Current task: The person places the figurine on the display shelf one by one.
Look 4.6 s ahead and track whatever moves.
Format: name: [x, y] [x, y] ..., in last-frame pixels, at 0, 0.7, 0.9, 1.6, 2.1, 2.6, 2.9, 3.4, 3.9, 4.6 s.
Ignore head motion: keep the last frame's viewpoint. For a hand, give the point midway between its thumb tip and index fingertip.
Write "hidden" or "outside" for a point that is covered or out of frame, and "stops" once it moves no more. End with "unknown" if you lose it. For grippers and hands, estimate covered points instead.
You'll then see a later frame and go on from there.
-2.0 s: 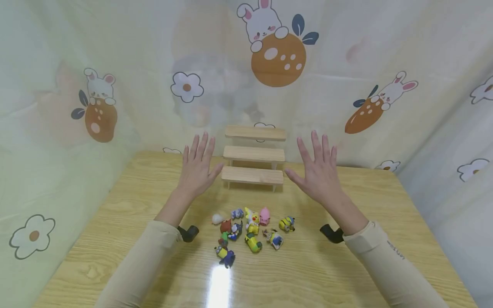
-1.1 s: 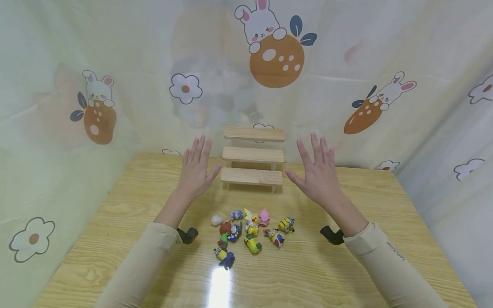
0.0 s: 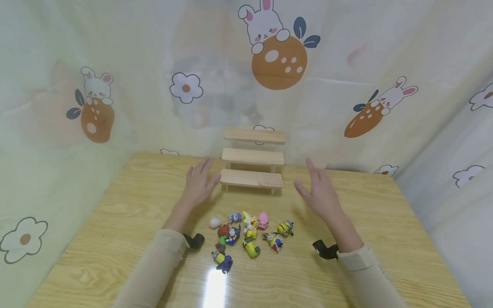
yellow minion figurine: [285, 228] [285, 228] [285, 228] [285, 228] [281, 221] [275, 214] [275, 213] [274, 214] [273, 217] [276, 213]
left hand: [225, 165] [231, 170] [232, 171] [233, 176] stops
right hand: [307, 169] [290, 195] [286, 203] [283, 226] [282, 221] [277, 211] [278, 208] [278, 212] [277, 216] [280, 211]

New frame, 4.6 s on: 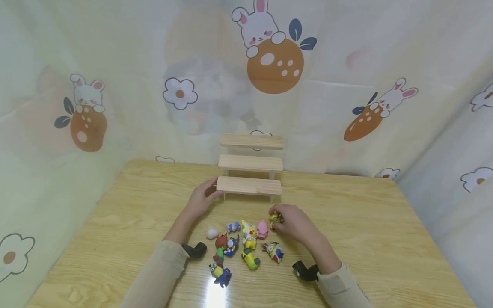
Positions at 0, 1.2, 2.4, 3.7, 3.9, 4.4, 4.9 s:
yellow minion figurine: [275, 220] [276, 221] [274, 211] [261, 156] [253, 144] [247, 134] [239, 131]
right hand: [279, 218] [280, 218] [279, 209] [266, 156] [258, 144] [252, 132] [243, 129]

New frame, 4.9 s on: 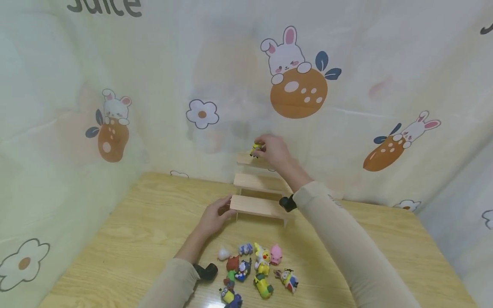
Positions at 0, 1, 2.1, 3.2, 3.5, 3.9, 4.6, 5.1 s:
yellow minion figurine: [257, 150] [247, 154] stops
right hand: [261, 149] [252, 151] [251, 151] [282, 188] [283, 208] [280, 235] [291, 264] [291, 269]

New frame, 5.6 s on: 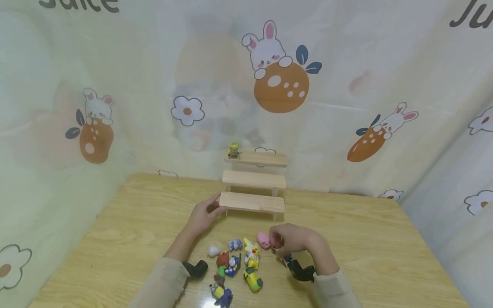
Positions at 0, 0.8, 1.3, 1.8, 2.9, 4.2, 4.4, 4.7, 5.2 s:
minion figurine with red and white costume: [283, 256] [276, 241] [276, 235] [275, 229] [275, 231] [275, 222] [275, 218] [274, 211] [275, 205]
right hand: [283, 247] [278, 236] [277, 231] [280, 229] [281, 231] [282, 219] [283, 214] [282, 208] [283, 202]

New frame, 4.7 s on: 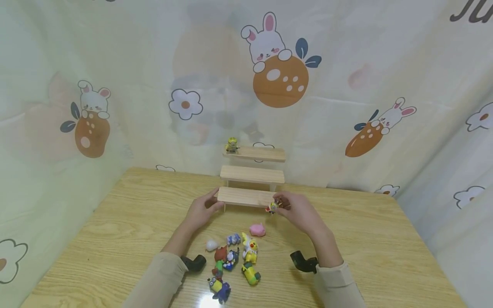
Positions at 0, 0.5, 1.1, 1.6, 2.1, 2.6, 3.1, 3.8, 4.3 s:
minion figurine with red and white costume: [272, 206] [273, 200] [264, 172] [257, 144] [247, 145] stops
right hand: [281, 203] [281, 197] [271, 169] [264, 143] [254, 142] stops

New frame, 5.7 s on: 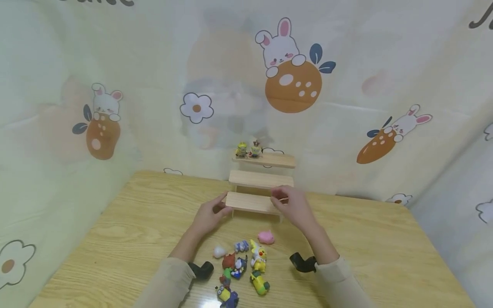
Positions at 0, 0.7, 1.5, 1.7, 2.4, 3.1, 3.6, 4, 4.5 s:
right hand: [277, 194] [271, 227] [269, 236] [270, 236] [273, 234] [275, 236] stops

